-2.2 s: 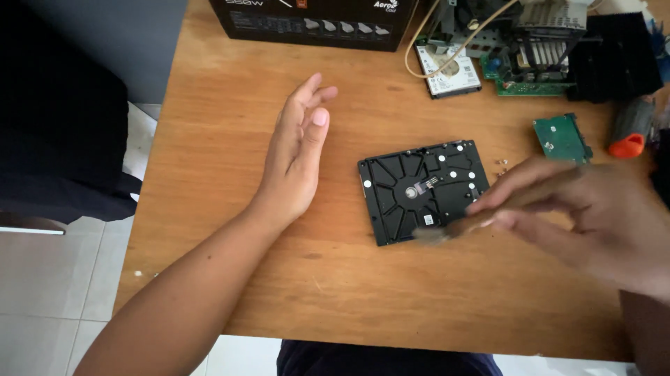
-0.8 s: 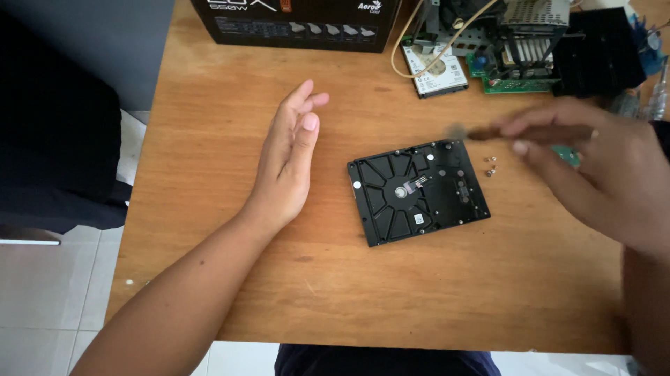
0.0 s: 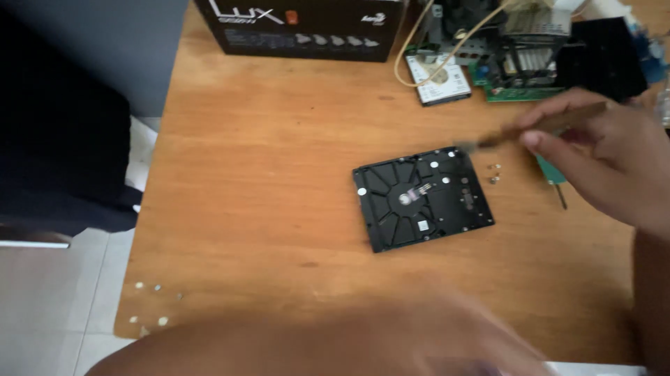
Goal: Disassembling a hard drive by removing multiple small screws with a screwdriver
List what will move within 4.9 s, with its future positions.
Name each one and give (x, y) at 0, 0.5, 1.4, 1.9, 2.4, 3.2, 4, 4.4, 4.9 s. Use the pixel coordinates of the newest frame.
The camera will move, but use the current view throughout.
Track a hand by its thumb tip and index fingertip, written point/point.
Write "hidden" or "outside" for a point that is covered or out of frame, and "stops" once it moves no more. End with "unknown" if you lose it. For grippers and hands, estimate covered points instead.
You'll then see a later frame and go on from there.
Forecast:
wooden-handled brush: (523, 129) (546, 188) (499, 148) (516, 128) (459, 186) (416, 150) (370, 186) (368, 124) (445, 122)
right hand: (528, 134)/(515, 137) (541, 159)/(545, 164) (509, 164)/(495, 155) (530, 139)/(521, 132) (483, 213)/(457, 185) (416, 165)/(406, 176) (373, 170)/(374, 189) (364, 138)/(364, 151) (451, 133)/(443, 140)

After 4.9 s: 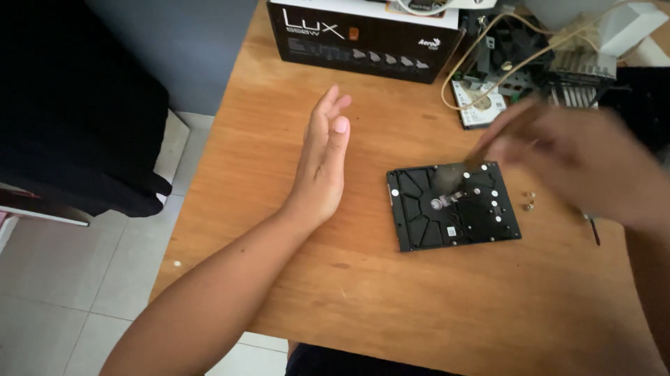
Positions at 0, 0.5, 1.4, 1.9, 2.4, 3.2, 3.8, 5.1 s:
wooden-handled brush: (490, 144) (523, 217) (543, 217) (564, 180) (547, 184) (606, 176) (535, 270) (605, 174)
left hand: (339, 125)/(334, 91) (352, 134)/(345, 100) (359, 138)/(351, 102) (363, 141)/(352, 104) (441, 267)/(402, 132) (429, 258)/(427, 149) (429, 259)/(447, 171) (427, 265)/(446, 181)
right hand: (495, 154)/(485, 161) (535, 196)/(515, 216) (542, 219)/(522, 215) (571, 183)/(562, 180) (558, 188)/(548, 179) (593, 190)/(577, 181) (564, 275)/(534, 271) (607, 204)/(596, 182)

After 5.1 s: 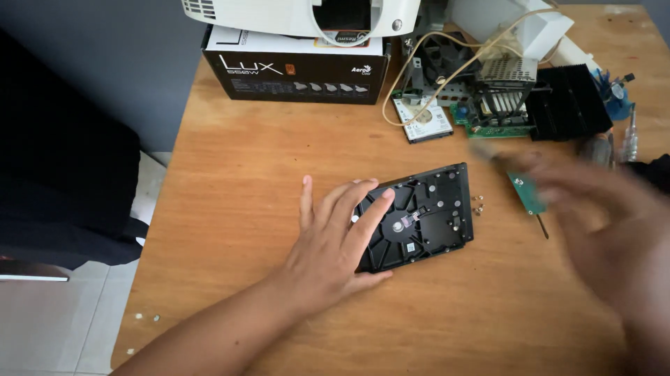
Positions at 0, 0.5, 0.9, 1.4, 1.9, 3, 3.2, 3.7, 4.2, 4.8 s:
wooden-handled brush: (529, 169) (514, 145) (487, 170) (510, 135) (481, 163) (466, 148) (425, 249) (408, 142) (387, 190) (367, 235)
black 3.5-inch hard drive: (412, 217) (430, 218) (430, 224) (422, 219) (409, 213) (408, 207) stops
left hand: (390, 275)/(388, 194) (404, 234)/(413, 227) (408, 241)/(412, 236) (400, 256)/(389, 232) (389, 269)/(371, 212) (345, 186)/(320, 138) (327, 170)/(304, 132) (331, 176)/(309, 142) (331, 176)/(308, 140) (321, 176)/(306, 139)
right hand: (535, 197)/(523, 177) (519, 138)/(519, 116) (505, 144)/(502, 137) (511, 139)/(507, 130) (487, 166)/(485, 155) (466, 165)/(452, 160) (436, 248)/(414, 243) (411, 163)/(400, 154) (393, 182)/(385, 194) (370, 224)/(378, 235)

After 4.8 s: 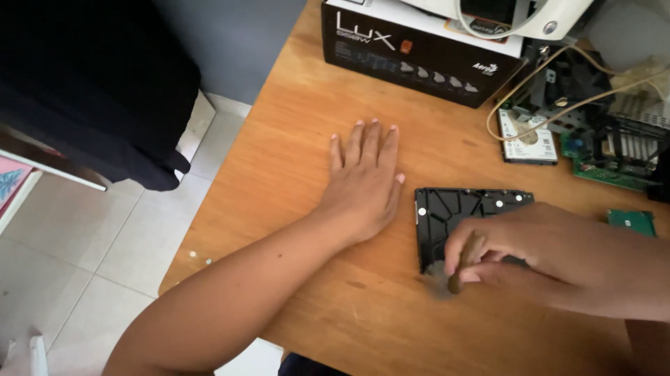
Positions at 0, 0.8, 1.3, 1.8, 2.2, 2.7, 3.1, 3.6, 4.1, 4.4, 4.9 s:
wooden-handled brush: (461, 263) (415, 190) (411, 212) (491, 163) (594, 264) (511, 291) (540, 290) outside (602, 240) (658, 242) (557, 290)
black 3.5-inch hard drive: (479, 232) (479, 232) (479, 232) (479, 232) (479, 232) (479, 232) (479, 232) (479, 232) (492, 237) stops
left hand: (398, 174)/(392, 130) (386, 165)/(383, 119) (386, 163)/(382, 118) (388, 166)/(383, 119) (393, 166)/(385, 121) (393, 168)/(383, 121) (395, 169)/(387, 123) (452, 311)/(464, 171) (449, 291)/(480, 186) (452, 291)/(488, 202) (446, 289)/(477, 191)
right hand: (470, 254)/(472, 267) (413, 202)/(415, 213) (406, 207)/(419, 220) (495, 172)/(490, 169) (580, 265)/(571, 256) (540, 306)/(522, 299) (570, 310)/(556, 290) outside/(668, 246) (621, 266)/(614, 250) (664, 278)/(653, 258) (574, 325)/(558, 301)

